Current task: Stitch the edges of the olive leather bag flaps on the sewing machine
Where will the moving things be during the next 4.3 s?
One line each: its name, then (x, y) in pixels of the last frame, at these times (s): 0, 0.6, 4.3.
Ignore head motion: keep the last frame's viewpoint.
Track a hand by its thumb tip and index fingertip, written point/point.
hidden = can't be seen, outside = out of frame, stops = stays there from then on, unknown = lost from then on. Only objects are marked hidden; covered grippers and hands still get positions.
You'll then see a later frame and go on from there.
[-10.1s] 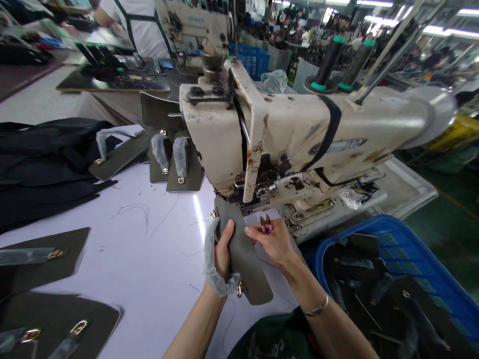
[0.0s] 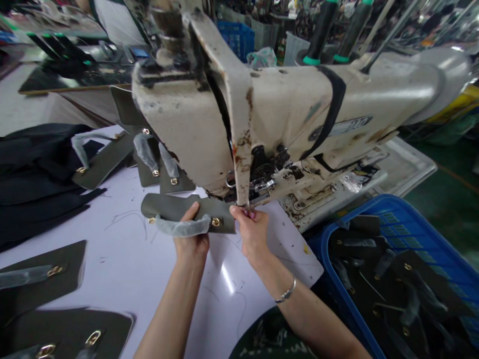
olive leather flap with wrapped handle: (189, 214) (196, 241) (244, 260)
right hand: (232, 208)/(239, 222) (241, 212)/(250, 225) (234, 206)/(238, 215)

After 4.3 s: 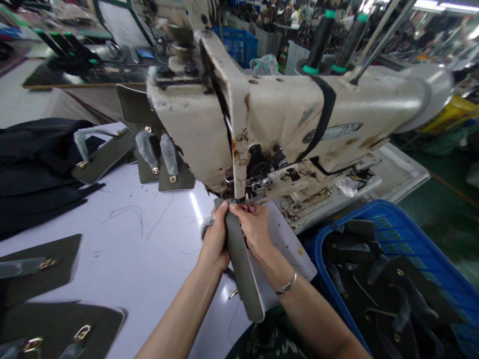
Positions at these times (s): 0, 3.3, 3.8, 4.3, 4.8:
olive leather flap with wrapped handle: (238, 257) (187, 206) stops
olive leather flap with wrapped handle: (31, 270) (135, 261) (178, 250) (183, 207) (187, 188)
pink thread snips: (249, 207) (249, 225) (222, 221) (250, 221) (249, 211)
left hand: (229, 203)/(231, 204) (126, 251)/(147, 239) (164, 241)/(161, 225) (196, 209)/(190, 199) (198, 191)/(191, 185)
right hand: (231, 205)/(234, 213) (228, 225)/(224, 241) (186, 239)/(199, 237) (227, 224)/(244, 239) (228, 209)/(227, 221)

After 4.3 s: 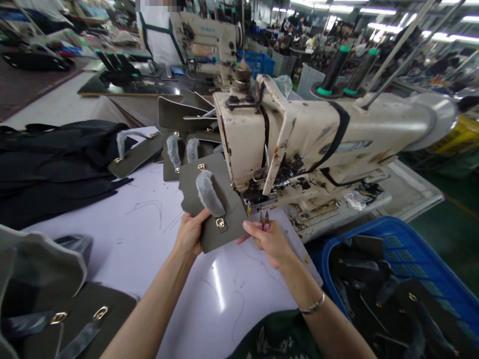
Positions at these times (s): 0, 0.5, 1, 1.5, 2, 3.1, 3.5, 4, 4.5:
olive leather flap with wrapped handle: (211, 201) (210, 189) (210, 182) (209, 182) (195, 179) (175, 237) (187, 240) (220, 228) (208, 237)
pink thread snips: (264, 221) (263, 213) (260, 212) (255, 214) (252, 211) (263, 209) (265, 212) (268, 212) (223, 221)
left hand: (216, 206)/(210, 198) (218, 190)/(212, 185) (220, 182)/(213, 177) (220, 183)/(213, 177) (215, 184)/(208, 178) (224, 227)/(215, 226) (234, 225)/(229, 229) (250, 249)/(255, 251) (216, 194)/(217, 195)
right hand: (244, 221)/(257, 238) (244, 209)/(242, 220) (243, 202)/(240, 215) (237, 206)/(248, 223) (236, 203)/(241, 215) (245, 207)/(250, 216) (247, 211)/(249, 219) (256, 207)/(262, 225) (225, 200)/(208, 213)

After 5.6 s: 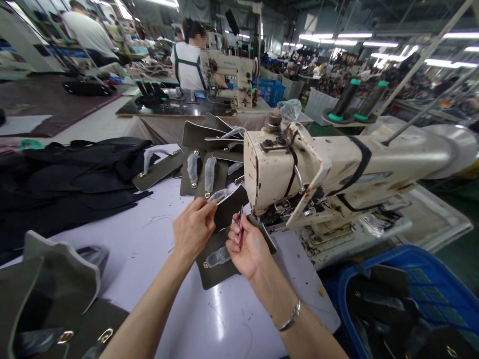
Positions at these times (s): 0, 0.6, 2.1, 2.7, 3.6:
olive leather flap with wrapped handle: (228, 205) (189, 184) stops
olive leather flap with wrapped handle: (223, 256) (223, 256) (238, 253) (237, 254) (221, 254)
pink thread snips: (240, 225) (292, 243) (285, 239) (281, 251) (288, 251)
left hand: (213, 206)/(217, 202) (238, 212)/(240, 206) (263, 255)/(266, 260) (265, 257)/(269, 268) (260, 230)/(251, 226)
right hand: (241, 216)/(235, 218) (275, 236)/(271, 240) (270, 245)/(270, 243) (269, 250)/(270, 265) (268, 249)/(271, 260)

